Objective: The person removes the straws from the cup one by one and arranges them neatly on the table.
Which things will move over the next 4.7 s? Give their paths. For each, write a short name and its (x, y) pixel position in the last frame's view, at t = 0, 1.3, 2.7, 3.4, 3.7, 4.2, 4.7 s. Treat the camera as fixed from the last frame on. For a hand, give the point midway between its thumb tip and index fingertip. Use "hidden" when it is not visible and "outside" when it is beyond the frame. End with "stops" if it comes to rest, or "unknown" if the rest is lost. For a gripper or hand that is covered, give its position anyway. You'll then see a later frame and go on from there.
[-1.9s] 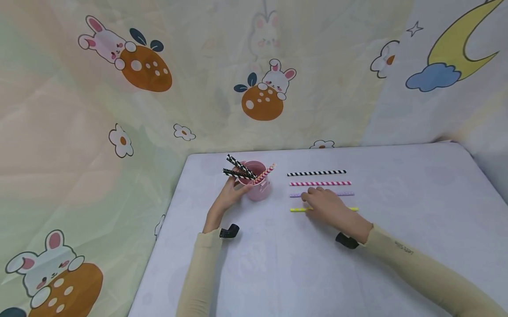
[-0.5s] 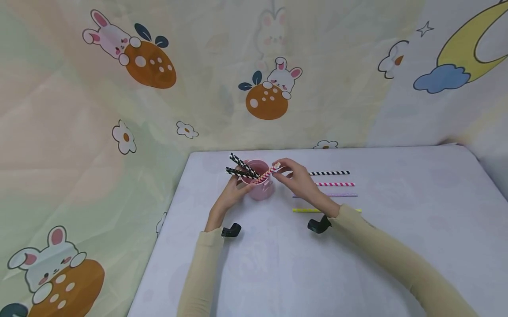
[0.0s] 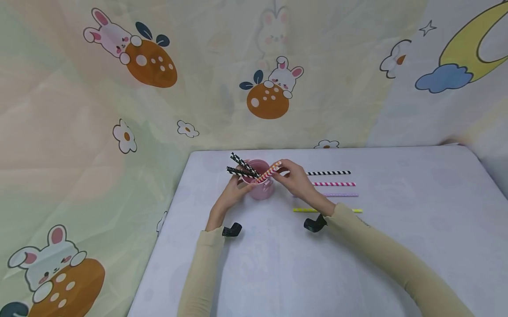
orange and white striped straw: (268, 173) (283, 152) (330, 214) (330, 225) stops
right hand: (273, 172) (291, 147) (317, 212) (314, 224) stops

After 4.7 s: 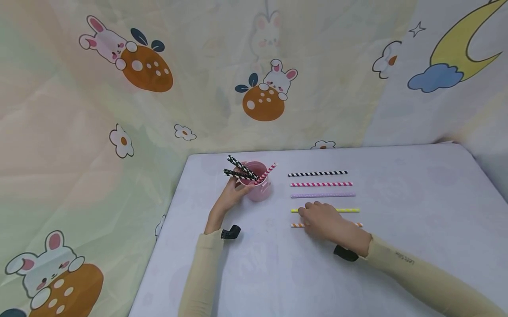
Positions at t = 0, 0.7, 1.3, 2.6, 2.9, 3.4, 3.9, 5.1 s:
red and white striped straw: (263, 176) (263, 176) (263, 176) (264, 175) (265, 172) (273, 161) (292, 151) (334, 227)
right hand: (308, 224) (289, 185) (278, 172) (267, 173) (269, 170) (279, 154) (295, 146) (324, 229)

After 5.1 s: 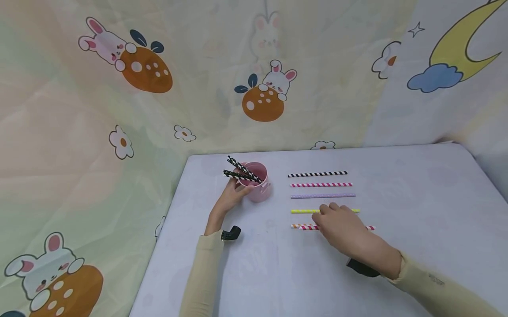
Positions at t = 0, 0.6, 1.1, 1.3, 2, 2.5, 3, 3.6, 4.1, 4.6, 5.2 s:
red and white striped straw: (333, 228) (332, 245) stops
right hand: (324, 229) (317, 244) (315, 243) (315, 243) (301, 220) (274, 173) (255, 167) (248, 167) (246, 169) (244, 170) (242, 168)

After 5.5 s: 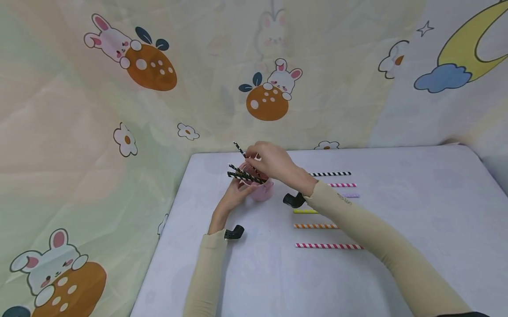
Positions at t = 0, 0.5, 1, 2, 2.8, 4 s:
black straw with white markings: (248, 159) (267, 140) (303, 149) (374, 168) (389, 174) (390, 173)
right hand: (248, 161) (269, 144) (305, 151) (374, 168) (386, 173) (387, 171)

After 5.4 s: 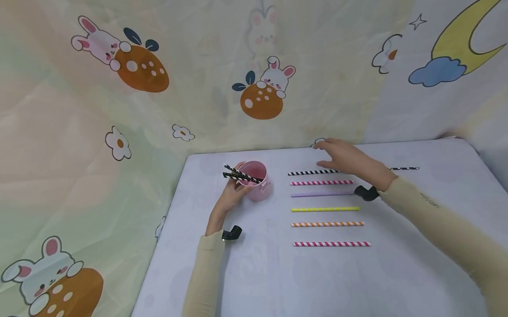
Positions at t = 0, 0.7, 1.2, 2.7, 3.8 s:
black straw with small gold dots: (240, 173) (240, 173) (240, 173) (241, 172) (255, 149)
right hand: (320, 158) (273, 164) (247, 172) (244, 172) (255, 151)

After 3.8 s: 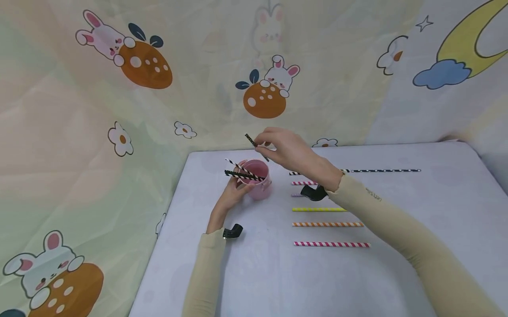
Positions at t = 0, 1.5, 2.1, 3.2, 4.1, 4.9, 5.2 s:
black straw with small gold dots: (258, 148) (377, 168) (394, 179) stops
right hand: (258, 150) (370, 171) (390, 179) stops

